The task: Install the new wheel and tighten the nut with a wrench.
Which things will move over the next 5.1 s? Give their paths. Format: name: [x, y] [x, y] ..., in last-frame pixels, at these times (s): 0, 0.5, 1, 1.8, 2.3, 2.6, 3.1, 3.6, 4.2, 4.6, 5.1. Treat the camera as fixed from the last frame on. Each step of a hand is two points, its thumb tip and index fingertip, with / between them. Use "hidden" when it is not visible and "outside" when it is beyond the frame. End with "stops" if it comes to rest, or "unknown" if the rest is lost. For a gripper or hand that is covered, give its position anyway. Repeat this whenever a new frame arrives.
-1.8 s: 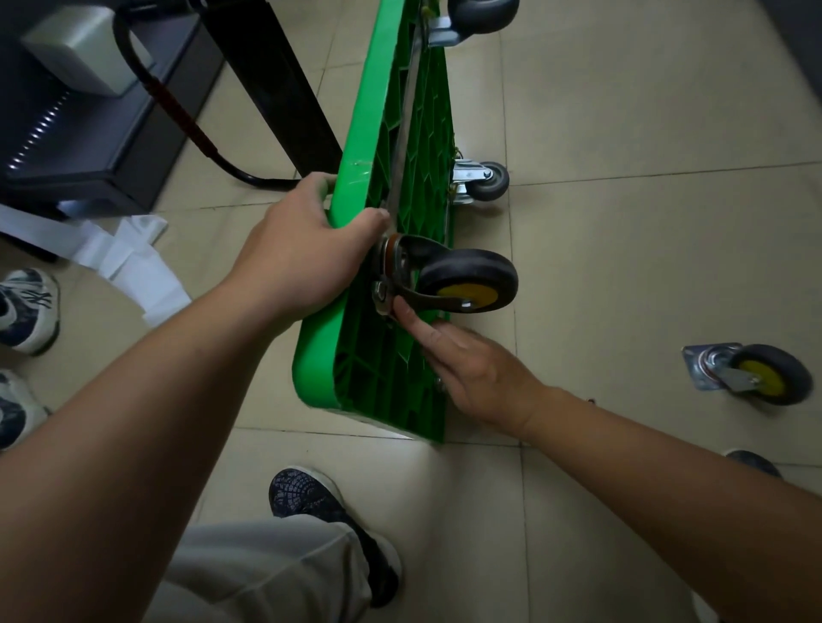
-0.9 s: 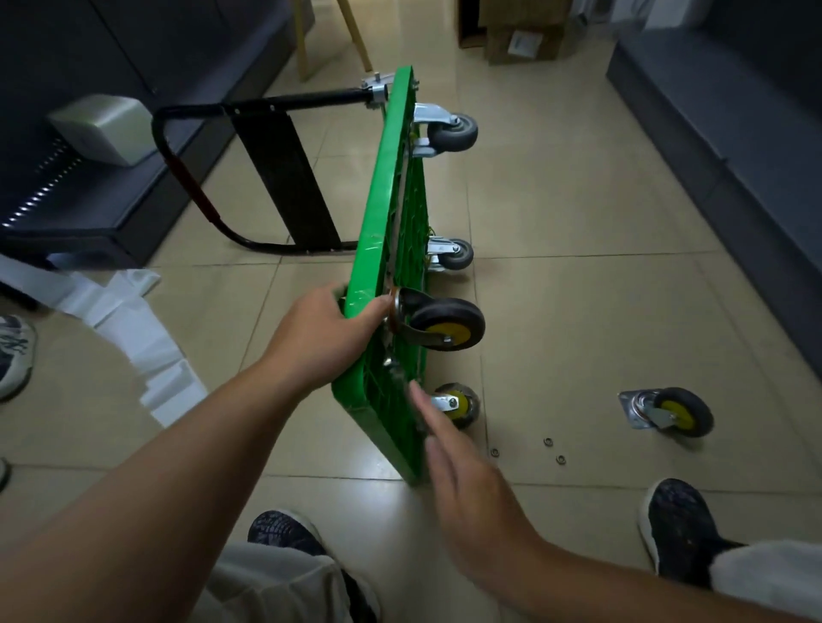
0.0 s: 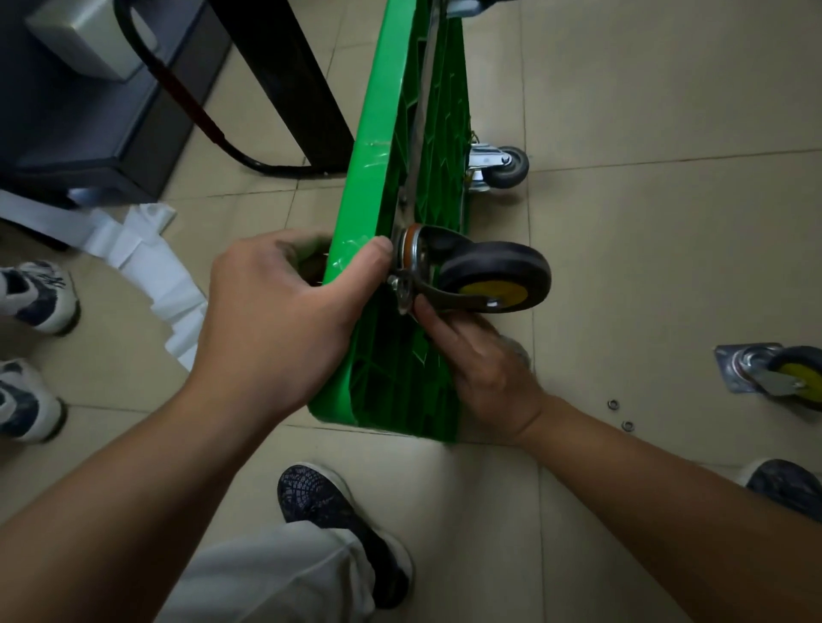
silver open-end wrench: [416, 320] [419, 344] [397, 391] [430, 325] [416, 311] [413, 314] [390, 392] [433, 359] [417, 333] [419, 357] [420, 352]
left hand: [381, 234]/[388, 249] [378, 234]/[386, 252] [375, 229]/[380, 245] [377, 228]/[379, 232] [375, 231]/[382, 238] [370, 232]/[380, 243] [379, 223]/[382, 249] [378, 223]/[383, 240] [383, 225]/[394, 246] [385, 224]/[397, 239] [380, 225]/[393, 249]
right hand: [446, 341]/[429, 281] [431, 365]/[421, 298] [382, 415]/[383, 316] [463, 356]/[443, 297] [465, 331]/[423, 286] [450, 344]/[430, 288] [370, 403]/[379, 303] [443, 412]/[446, 337] [439, 367]/[422, 313] [428, 373]/[418, 317] [428, 373]/[420, 312]

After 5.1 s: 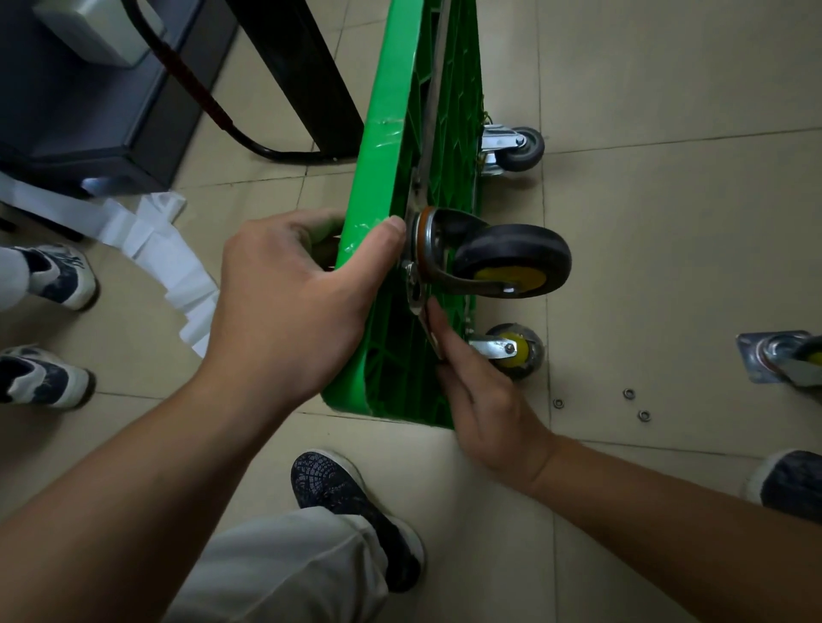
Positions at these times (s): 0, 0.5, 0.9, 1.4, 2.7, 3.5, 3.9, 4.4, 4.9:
silver open-end wrench: [433, 342] [413, 343] [465, 366] [438, 305] [419, 371] [449, 323] [449, 324] [434, 367] [475, 317]
green platform cart with black handle: [419, 164] [420, 155] [417, 161] [420, 159] [437, 156] [436, 157] [443, 158] [433, 155] [426, 151]
left hand: [393, 209]/[406, 235] [401, 204]/[396, 256] [404, 203]/[404, 247] [400, 212]/[414, 227] [391, 210]/[394, 253] [397, 216]/[413, 241] [411, 208]/[401, 257] [404, 204]/[390, 273] [400, 203]/[408, 228]
right hand: [441, 363]/[433, 300] [413, 365]/[364, 331] [490, 411]/[472, 340] [470, 330]/[453, 274] [394, 434]/[387, 342] [455, 336]/[449, 324] [449, 341]/[440, 332] [425, 383]/[439, 452] [480, 336]/[482, 332]

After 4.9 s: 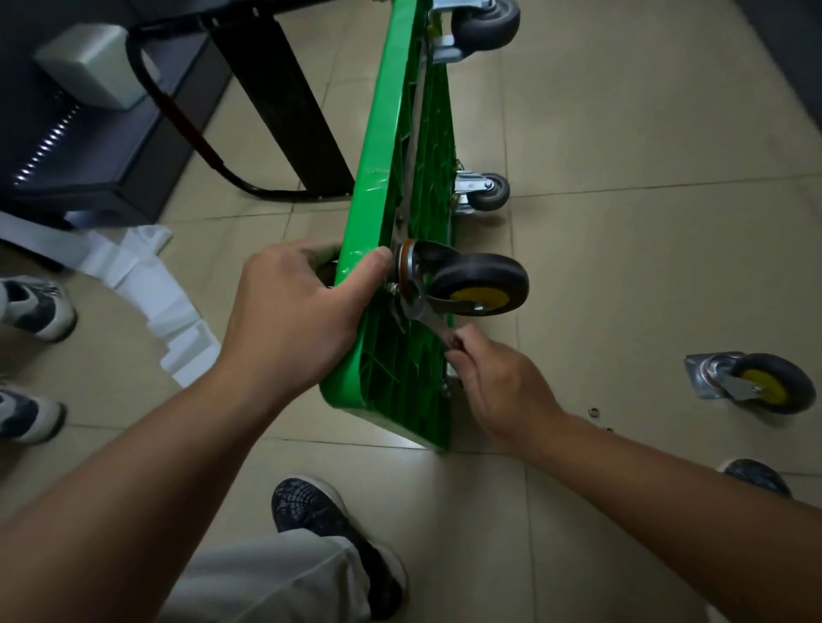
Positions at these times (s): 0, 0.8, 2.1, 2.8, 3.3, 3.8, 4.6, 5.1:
silver open-end wrench: [447, 335] [410, 357] [421, 338] [406, 364] [457, 371] [426, 334] [427, 325] [421, 335]
left hand: [383, 238]/[389, 258] [376, 239]/[386, 266] [376, 243]/[388, 270] [366, 241]/[372, 254] [374, 241]/[377, 250] [379, 242]/[389, 265] stops
right hand: [451, 351]/[454, 349] [403, 367]/[406, 390] [418, 342]/[425, 356] [397, 370]/[414, 432] [452, 377]/[463, 392] [424, 338]/[435, 354] [432, 323]/[437, 348] [428, 337]/[432, 357]

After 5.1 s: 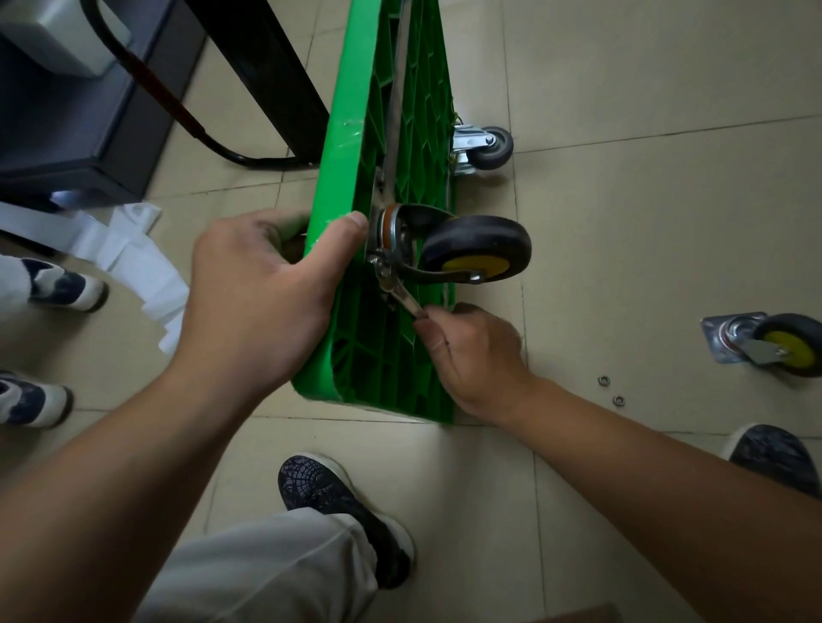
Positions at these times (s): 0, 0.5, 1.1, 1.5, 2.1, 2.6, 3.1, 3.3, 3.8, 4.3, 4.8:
silver open-end wrench: [416, 310] [386, 362] [298, 495] [480, 477] [504, 358] [474, 350] [477, 366] stops
small steel nut: [536, 394] [536, 394] [536, 394] [536, 394] [536, 394] [536, 394] [536, 394] [532, 390] [388, 320] [357, 267] [356, 265]
green platform cart with black handle: [389, 161] [384, 158] [366, 158] [351, 149] [349, 164] [341, 175] [340, 182] [340, 182] [320, 149] [356, 127] [354, 131]
left hand: [355, 207]/[370, 240] [355, 196]/[365, 228] [359, 207]/[367, 246] [296, 191]/[303, 201] [285, 202]/[238, 136] [282, 202]/[248, 143] [280, 205]/[242, 136] [285, 200]/[246, 131] [267, 216]/[269, 141] [325, 170]/[310, 117] [327, 153]/[337, 145]
right hand: [422, 312]/[429, 333] [399, 345]/[415, 420] [414, 356]/[443, 423] [515, 407]/[533, 422] [540, 404]/[542, 402] [515, 411]/[521, 410] [534, 404]/[546, 387] [532, 400]/[539, 393] [394, 327]/[404, 316] [362, 280]/[370, 267] [368, 281]/[374, 272]

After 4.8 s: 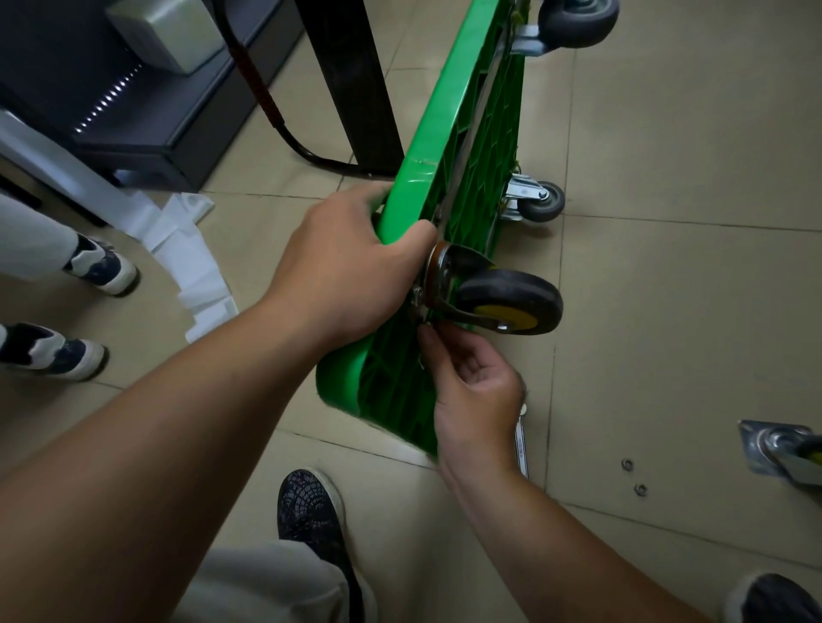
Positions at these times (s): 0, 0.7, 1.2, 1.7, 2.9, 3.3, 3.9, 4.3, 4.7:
left hand: [425, 215]/[428, 202] [425, 212]/[431, 206] [425, 212]/[429, 196] [428, 212]/[433, 200] [426, 212]/[433, 205] [427, 212]/[434, 205] [429, 212]/[433, 205] [431, 212]/[437, 204] [429, 214]/[439, 217]
right hand: [426, 334]/[433, 326] [427, 336]/[434, 328] [428, 337]/[436, 327] [432, 330]/[434, 324] [423, 350]/[436, 332] [428, 350]/[439, 335] [425, 351]/[440, 329] [427, 356]/[446, 333] [515, 405]/[528, 404]

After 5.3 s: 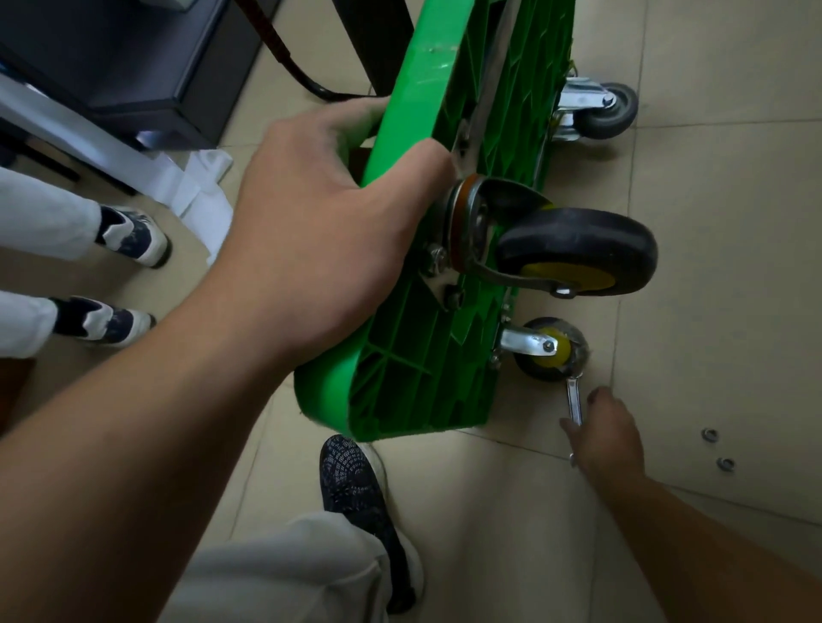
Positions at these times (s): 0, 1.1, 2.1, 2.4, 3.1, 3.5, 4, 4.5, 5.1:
silver open-end wrench: [574, 409] hidden hidden hidden [505, 374] hidden hidden hidden hidden
green platform cart with black handle: [462, 135] [493, 110] [495, 105] [491, 115] [482, 126] [482, 121] [488, 111] [483, 115] [488, 124]
left hand: [439, 148]/[454, 164] [448, 145]/[465, 137] [451, 148]/[410, 77] [447, 191]/[397, 40] [423, 184]/[417, 62] [434, 178]/[415, 60] [446, 179]/[418, 88] [444, 162]/[423, 94] [449, 166]/[430, 96]
right hand: [565, 424]/[590, 417] [520, 327]/[498, 335] [471, 353]/[463, 422] [548, 403]/[538, 428] [478, 308]/[463, 297] [481, 334]/[470, 345] [443, 424]/[436, 497] [524, 328]/[517, 322] [471, 337]/[467, 340]

